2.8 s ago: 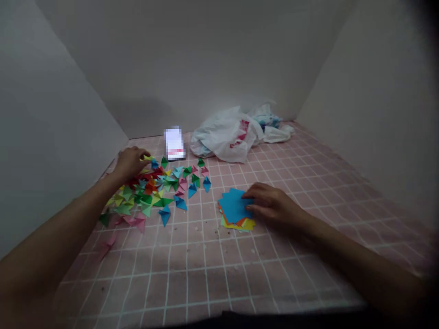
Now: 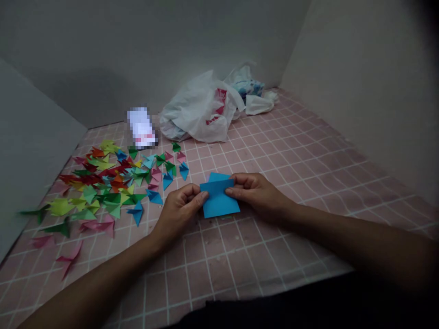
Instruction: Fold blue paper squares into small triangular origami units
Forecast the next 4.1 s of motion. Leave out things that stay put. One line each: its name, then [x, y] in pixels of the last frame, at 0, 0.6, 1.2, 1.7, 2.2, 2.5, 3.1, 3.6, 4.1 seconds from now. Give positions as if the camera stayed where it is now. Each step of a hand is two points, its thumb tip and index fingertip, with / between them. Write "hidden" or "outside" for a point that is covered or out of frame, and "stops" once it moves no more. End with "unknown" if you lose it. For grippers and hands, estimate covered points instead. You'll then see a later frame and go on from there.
left hand: [211, 193]/[201, 203] [204, 200]/[207, 199] [206, 198]/[203, 197] [200, 202]/[216, 190] [206, 200]/[209, 205] [207, 200]/[203, 207] [206, 200]/[199, 205] [206, 201]/[199, 204] [206, 200]/[204, 187]
right hand: [223, 192]/[225, 192] [230, 197]/[223, 195] [226, 197]/[221, 193] [234, 196]/[218, 191] [225, 200]/[223, 202] [226, 199]/[238, 202] [225, 199]/[238, 200] [225, 199]/[238, 200] [226, 200]/[236, 196]

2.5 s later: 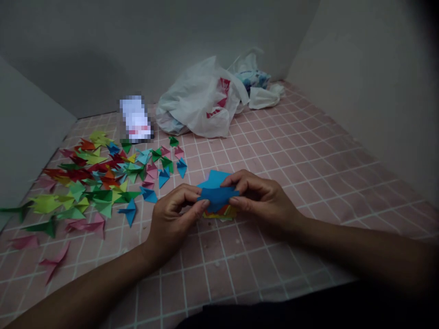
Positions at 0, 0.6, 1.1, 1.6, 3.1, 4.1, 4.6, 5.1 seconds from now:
blue paper square: [218, 198] [217, 199] [218, 199] [217, 199] [220, 211] [220, 216] [218, 208] [220, 206]
left hand: [206, 201]/[202, 210] [205, 202]/[198, 207] [205, 202]/[198, 206] [205, 201]/[203, 187] [217, 210]/[214, 222] [219, 213]/[213, 227] [217, 203]/[207, 220] [220, 206]/[206, 221]
right hand: [227, 202]/[241, 205] [227, 202]/[241, 203] [227, 202]/[241, 202] [227, 203]/[239, 198] [226, 211]/[222, 196] [223, 212]/[233, 219] [221, 207]/[225, 207] [218, 210]/[238, 217]

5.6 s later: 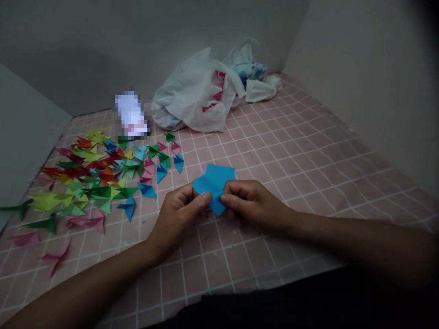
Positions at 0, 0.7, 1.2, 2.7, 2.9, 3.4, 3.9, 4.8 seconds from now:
left hand: [210, 193]/[204, 207] [209, 188]/[200, 205] [211, 190]/[201, 205] [218, 197]/[206, 213] [217, 197]/[206, 212] [217, 198]/[206, 214] [224, 205]/[212, 219] [209, 198]/[206, 208]
right hand: [213, 200]/[231, 209] [218, 188]/[228, 204] [218, 190]/[230, 205] [218, 190]/[229, 204] [217, 191]/[228, 204] [217, 194]/[230, 207] [218, 191]/[230, 209] [212, 198]/[217, 205]

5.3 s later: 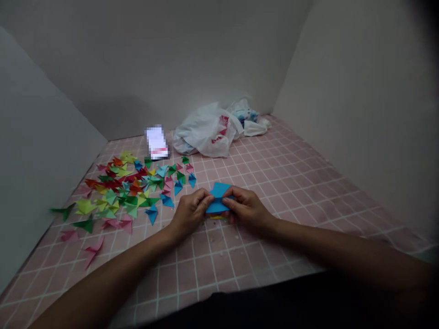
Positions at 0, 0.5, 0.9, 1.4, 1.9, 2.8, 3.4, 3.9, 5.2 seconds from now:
blue paper square: [217, 207] [208, 192] [206, 197] [208, 190] [208, 193] [206, 201] stops
left hand: [212, 196]/[210, 204] [210, 193]/[204, 199] [206, 190]/[203, 198] [208, 191]/[202, 196] [203, 190]/[198, 193] [207, 195]/[203, 201] [206, 193]/[205, 199] [209, 190]/[204, 199] [207, 193]/[206, 199]
right hand: [221, 200]/[223, 204] [212, 187]/[215, 190] [209, 187]/[213, 189] [209, 189]/[216, 195] [212, 188]/[217, 189] [211, 194]/[211, 192] [215, 195]/[211, 195] [212, 195]/[211, 192] [208, 193]/[213, 200]

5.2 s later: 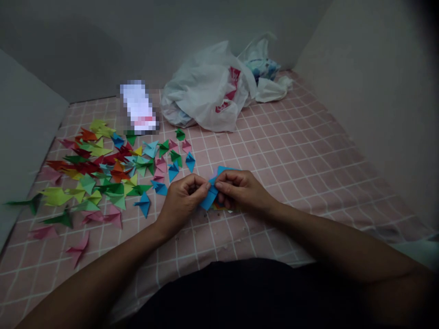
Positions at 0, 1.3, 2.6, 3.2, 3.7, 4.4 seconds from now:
left hand: [211, 185]/[209, 191] [209, 181]/[206, 190] [212, 184]/[207, 183] [206, 187]/[206, 185] [210, 184]/[206, 184] [213, 188]/[205, 181]
right hand: [212, 185]/[217, 192] [216, 185]/[215, 180] [220, 184]/[222, 182] [221, 186]/[222, 185] [221, 187]/[222, 187] [212, 188]/[219, 196]

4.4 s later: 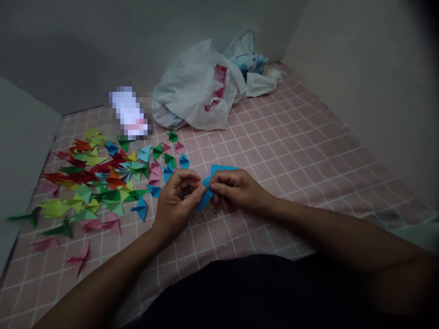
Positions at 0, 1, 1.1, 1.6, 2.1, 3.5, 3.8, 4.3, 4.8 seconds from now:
blue paper square: [206, 196] [205, 198] [209, 190] [211, 188] [211, 192] [207, 192] stops
left hand: [206, 188]/[197, 181] [204, 188]/[204, 181] [204, 189]/[204, 188] [209, 188]/[202, 186] [204, 189]/[200, 187] [204, 187]/[201, 180] [207, 186]/[203, 184] [206, 186]/[200, 180] [206, 186]/[198, 178]
right hand: [205, 187]/[213, 195] [212, 179]/[222, 191] [209, 184]/[217, 195] [207, 188]/[214, 188] [214, 188]/[213, 188] [209, 185]/[218, 196] [209, 183]/[219, 196] [210, 183]/[220, 198] [211, 175]/[220, 189]

